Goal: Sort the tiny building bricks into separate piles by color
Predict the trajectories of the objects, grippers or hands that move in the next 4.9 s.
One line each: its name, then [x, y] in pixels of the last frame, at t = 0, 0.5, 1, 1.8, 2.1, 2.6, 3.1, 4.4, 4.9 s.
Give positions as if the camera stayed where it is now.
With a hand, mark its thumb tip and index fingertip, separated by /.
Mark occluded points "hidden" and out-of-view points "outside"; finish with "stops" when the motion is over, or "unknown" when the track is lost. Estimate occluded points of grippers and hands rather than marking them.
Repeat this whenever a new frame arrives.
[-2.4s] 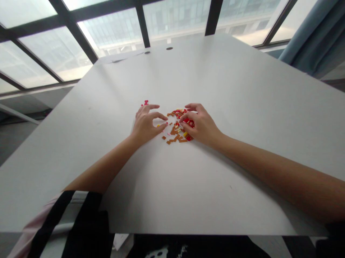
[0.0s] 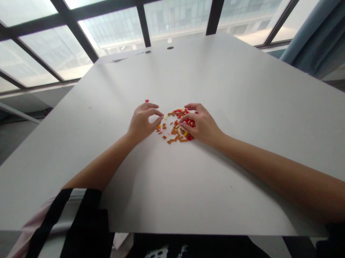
tiny pink brick: [180, 124] [177, 124] [173, 124] [144, 110] hidden hidden hidden hidden hidden
tiny pink brick: hidden hidden hidden hidden hidden [179, 121] [176, 123] [174, 125] [152, 107]
left hand: [160, 117]/[162, 117] [174, 124]/[172, 124] [170, 122]/[169, 123] [142, 111]/[142, 110] [142, 110]/[142, 108] [160, 116]/[161, 115] [172, 123]/[172, 124] [170, 123]/[171, 123] [150, 107]/[151, 107]

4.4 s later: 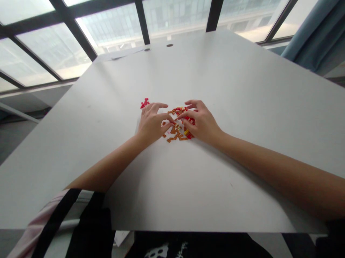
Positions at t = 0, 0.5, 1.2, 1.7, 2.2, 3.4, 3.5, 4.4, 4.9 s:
tiny pink brick: [174, 124] [153, 106] [146, 111] hidden hidden hidden hidden hidden hidden
tiny pink brick: hidden hidden hidden hidden hidden [190, 138] [189, 137] [188, 130] [181, 125]
left hand: [171, 122]/[171, 122] [151, 105]/[152, 106] [144, 112]/[139, 109] [144, 106]/[145, 109] [141, 108]/[143, 108] [142, 109]/[144, 110] [142, 109]/[144, 110] [152, 111]/[153, 111] [179, 125]/[177, 125]
right hand: [182, 120]/[177, 120] [184, 121]/[179, 121] [185, 121]/[180, 121] [184, 121]/[179, 121] [185, 121]/[180, 121] [192, 141]/[190, 137] [192, 139]/[190, 138] [189, 130]/[188, 133] [184, 123]/[182, 125]

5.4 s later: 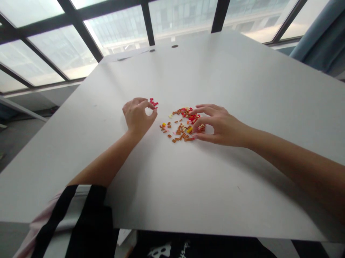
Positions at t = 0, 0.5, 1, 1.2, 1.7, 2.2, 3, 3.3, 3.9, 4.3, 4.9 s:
tiny pink brick: [156, 110] [146, 107] [149, 109] hidden hidden hidden hidden hidden hidden hidden hidden
tiny pink brick: hidden [191, 133] [190, 129] [190, 129] [189, 129] [185, 126] [183, 126] [151, 107] [148, 107] hidden hidden
left hand: [154, 109]/[153, 110] [144, 108]/[143, 110] [146, 110]/[146, 109] [146, 110]/[146, 110] [155, 109]/[156, 111] [184, 124]/[181, 124] [181, 120]/[177, 121] [149, 107]/[148, 107] [146, 108]/[147, 105] [149, 108]/[150, 107] [150, 108]/[151, 108]
right hand: [194, 134]/[195, 134] [192, 132]/[191, 134] [191, 128]/[191, 129] [191, 129]/[191, 129] [190, 129]/[191, 130] [186, 128]/[186, 128] [190, 125]/[187, 125] [191, 125]/[189, 125] [203, 135]/[203, 133] [201, 135]/[200, 134] [200, 136]/[198, 139]

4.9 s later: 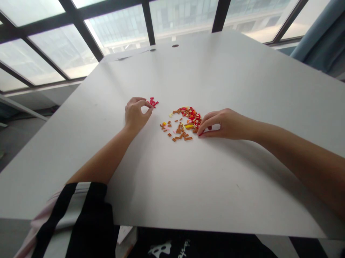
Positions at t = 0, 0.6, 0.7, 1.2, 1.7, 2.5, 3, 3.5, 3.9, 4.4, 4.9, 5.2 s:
tiny pink brick: [199, 135] [190, 130] [189, 130] [187, 127] [184, 129] [147, 108] [148, 108] hidden hidden hidden hidden hidden
tiny pink brick: hidden hidden hidden hidden hidden hidden hidden hidden [185, 133] [184, 127] [184, 124] [151, 105]
left hand: [150, 108]/[151, 107] [163, 112]/[164, 112] [172, 122]/[174, 120] [181, 127]/[184, 128] [184, 132]/[182, 130] [145, 108]/[146, 108] [146, 108]/[149, 107] [146, 108]/[149, 108] [147, 105]/[147, 105] [182, 125]/[180, 128] [181, 124]/[182, 124] [150, 104]/[149, 104]
right hand: [199, 136]/[198, 138] [192, 131]/[188, 133] [190, 131]/[187, 132] [188, 131]/[184, 132] [187, 132]/[186, 132] [187, 136]/[185, 137] [186, 136]/[184, 138] [186, 136]/[185, 139] [187, 134]/[184, 136] [187, 130]/[184, 129] [188, 128]/[185, 128] [190, 128]/[187, 130]

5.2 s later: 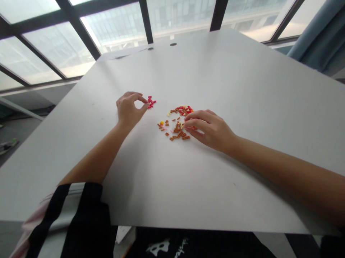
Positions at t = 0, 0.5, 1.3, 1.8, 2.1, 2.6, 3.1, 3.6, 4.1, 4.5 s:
tiny pink brick: hidden hidden hidden hidden hidden hidden [190, 117] [187, 121] [184, 124] [181, 124]
left hand: [147, 103]/[147, 103] [142, 106]/[143, 106] [142, 104]/[143, 106] [158, 111]/[157, 113] [161, 113]/[160, 116] [160, 114]/[161, 117] [163, 115]/[162, 118] [180, 124]/[179, 123] [183, 127]/[181, 125] [178, 123]/[178, 123]
right hand: [187, 127]/[185, 129] [185, 128]/[182, 130] [189, 126]/[180, 127] [194, 117]/[185, 116] [192, 120]/[188, 120] [194, 123]/[188, 123] [191, 119]/[188, 119] [187, 121]/[186, 121] [186, 125]/[184, 126] [188, 122]/[184, 123]

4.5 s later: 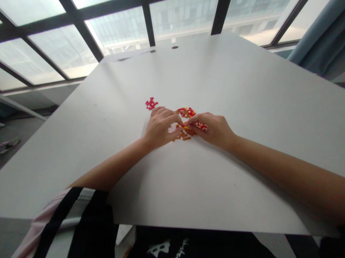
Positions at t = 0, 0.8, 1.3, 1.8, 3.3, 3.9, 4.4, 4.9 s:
tiny pink brick: [183, 126] [151, 109] hidden hidden hidden hidden hidden hidden
tiny pink brick: hidden hidden hidden [190, 126] [186, 123] [185, 122] [148, 108] hidden
left hand: [180, 125]/[180, 125] [149, 110]/[149, 109] [150, 110]/[151, 111] [151, 110]/[152, 111] [185, 122]/[182, 122] [184, 122]/[182, 122] [145, 109]/[145, 108] [148, 107]/[147, 109]
right hand: [190, 125]/[186, 125] [193, 125]/[188, 127] [193, 126]/[189, 127] [192, 125]/[189, 127] [188, 122]/[187, 122] [188, 124]/[184, 124] [192, 119]/[189, 120] [198, 118]/[193, 119]

